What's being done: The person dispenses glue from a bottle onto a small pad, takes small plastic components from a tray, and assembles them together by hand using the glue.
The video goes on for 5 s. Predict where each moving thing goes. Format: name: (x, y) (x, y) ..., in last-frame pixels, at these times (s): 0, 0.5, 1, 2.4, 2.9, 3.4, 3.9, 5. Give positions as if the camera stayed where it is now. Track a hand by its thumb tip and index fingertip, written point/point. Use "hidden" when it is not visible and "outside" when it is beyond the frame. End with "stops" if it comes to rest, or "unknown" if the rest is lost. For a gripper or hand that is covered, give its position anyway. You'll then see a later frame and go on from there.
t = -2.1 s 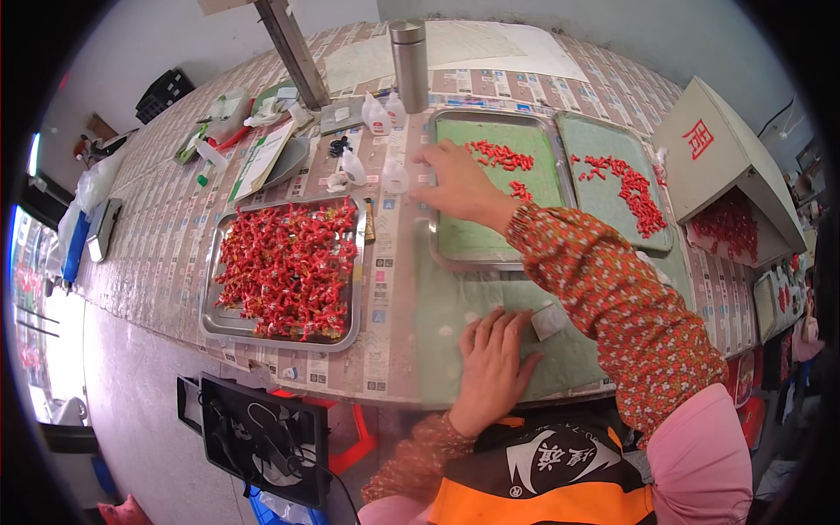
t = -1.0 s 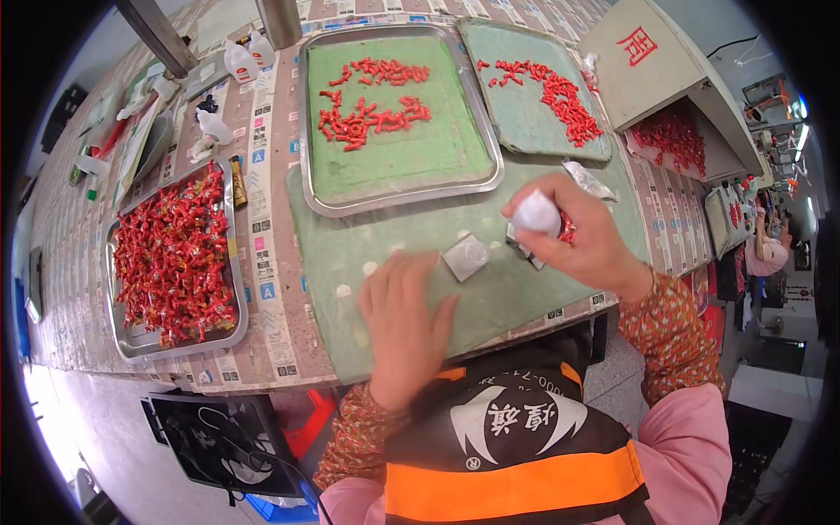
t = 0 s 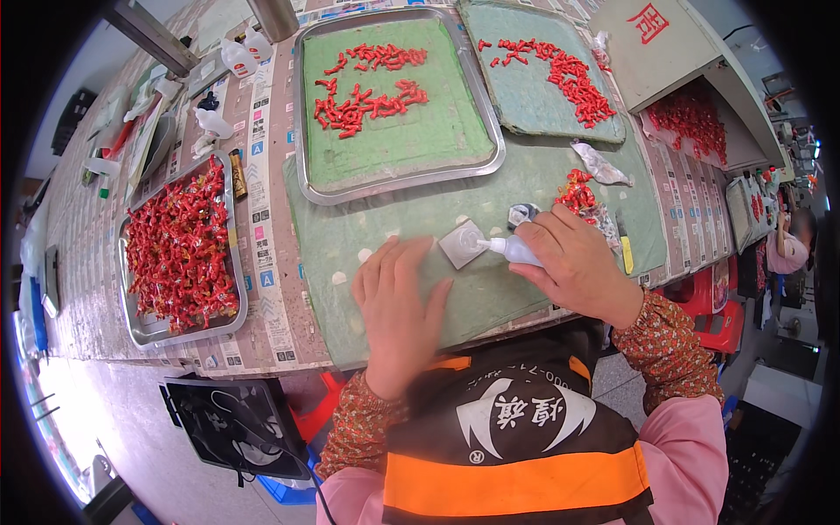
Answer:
small white glue bottle: (517, 249) (516, 248) (516, 248) (252, 78) (247, 90) (239, 111) hidden hidden
right hand: (523, 271)/(525, 233) (525, 269)/(530, 236) (526, 268)/(529, 234) (240, 127)/(242, 111) (254, 126)/(252, 108) (375, 129)/(372, 102) (620, 260)/(619, 251) unknown

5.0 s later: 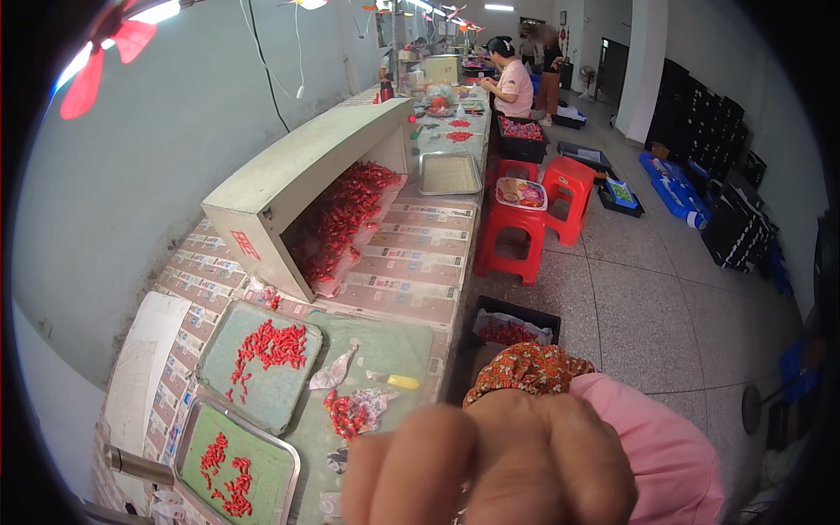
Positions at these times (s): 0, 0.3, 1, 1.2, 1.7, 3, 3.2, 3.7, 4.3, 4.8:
right hand: outside/(618, 503) outside (467, 439)/(439, 438) (383, 394)/(380, 397) (368, 381)/(369, 378) (365, 379)/(370, 377) (365, 379)/(370, 378) (364, 376)/(369, 375) (355, 373)/(360, 372) (335, 303)/(338, 302)

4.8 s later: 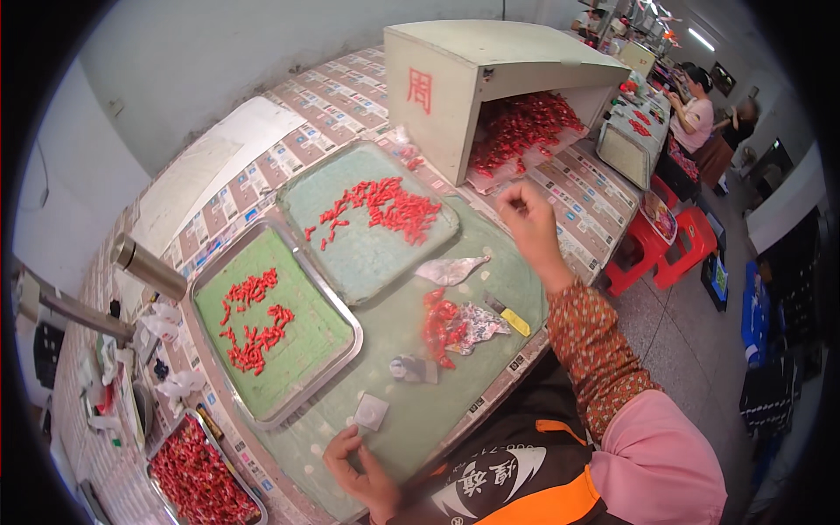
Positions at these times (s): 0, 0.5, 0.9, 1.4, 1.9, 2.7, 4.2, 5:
right hand: (500, 205)/(502, 206) (493, 172)/(493, 155) (492, 167)/(489, 152) (459, 159)/(462, 143) (457, 169)/(457, 139) (454, 160)/(456, 139) (458, 161)/(459, 135) (452, 147)/(449, 135)

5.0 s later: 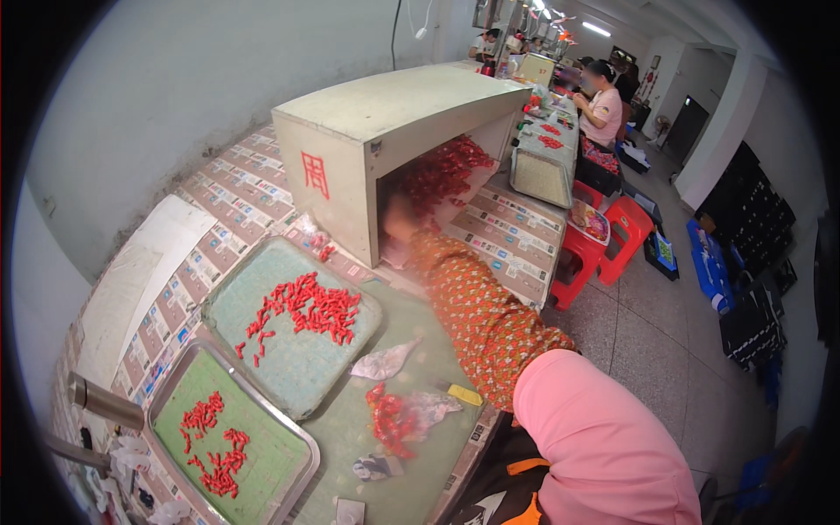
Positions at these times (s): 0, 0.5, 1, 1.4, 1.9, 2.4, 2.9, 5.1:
red and gold plastic toy body: hidden hidden hidden hidden (402, 434) outside outside outside
left hand: outside outside/(359, 521) outside/(359, 521) outside/(350, 524) outside outside/(398, 513) outside/(388, 524) outside/(390, 521)
right hand: (382, 200)/(376, 187) (398, 197)/(398, 189) (434, 203)/(431, 196) (410, 389)/(390, 386) (410, 434)/(398, 427) outside/(414, 522) (369, 439)/(363, 433) (427, 524)/(404, 524)

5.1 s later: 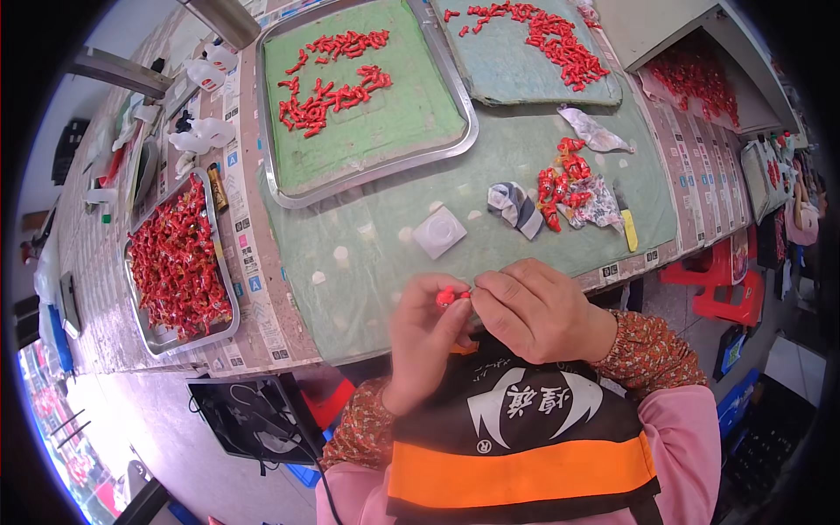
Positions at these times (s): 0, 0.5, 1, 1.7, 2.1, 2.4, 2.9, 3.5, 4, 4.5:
red and gold plastic toy body: (446, 298) (442, 305) (416, 290) (426, 290) (423, 287) (429, 289) (433, 293) (425, 298) (434, 306) (443, 318)
small red plastic limb piece: (465, 295) (468, 299) (478, 240) (453, 226) (472, 225) (481, 236) (472, 255) (440, 298) (444, 301) (451, 312)
left hand: (465, 303)/(458, 284) (460, 306)/(456, 289) (427, 301)/(422, 270) (433, 302)/(430, 272) (430, 299)/(425, 267) (431, 299)/(429, 264) (436, 301)/(426, 283) (431, 309)/(415, 288) (439, 316)/(423, 298) (440, 316)/(431, 309)
right hand: (499, 316)/(488, 294) (481, 292)/(474, 291) (491, 246)/(490, 237) (470, 231)/(470, 223) (484, 223)/(486, 218) (496, 228)/(491, 231) (487, 250)/(484, 250) (457, 295)/(457, 291) (458, 301)/(460, 297) (461, 313)/(466, 308)

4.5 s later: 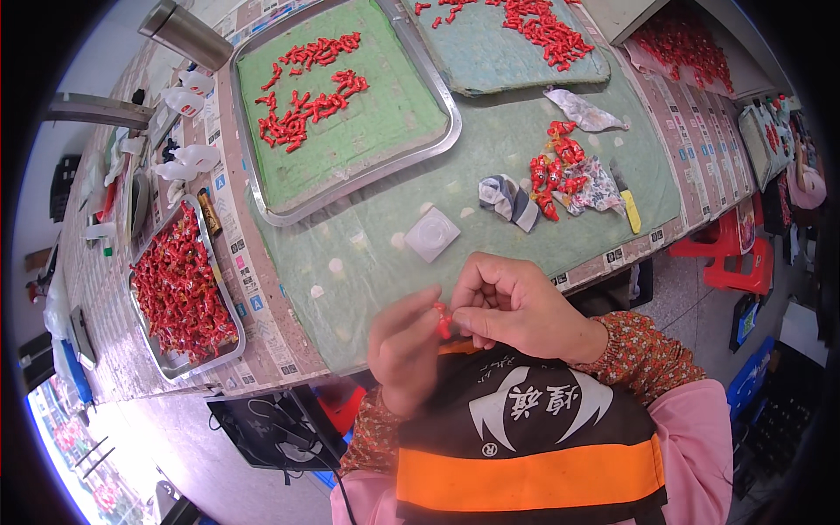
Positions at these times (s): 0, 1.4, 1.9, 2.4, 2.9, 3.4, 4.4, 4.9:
red and gold plastic toy body: (442, 323) (462, 343) (456, 337) hidden hidden hidden (465, 338) (463, 339)
left hand: (441, 320)/(429, 316) (445, 340)/(452, 333) (443, 334)/(444, 332) (429, 285)/(434, 278) (431, 293)/(430, 289) (427, 306)/(428, 313) (448, 327)/(448, 326) (446, 333)/(454, 327)
right hand: (459, 318)/(465, 312) (469, 333)/(477, 329) (466, 325)/(469, 324) (450, 316)/(450, 322) (452, 316)/(453, 322) (454, 312)/(453, 317) (469, 324)/(477, 321) (468, 328)/(477, 323)

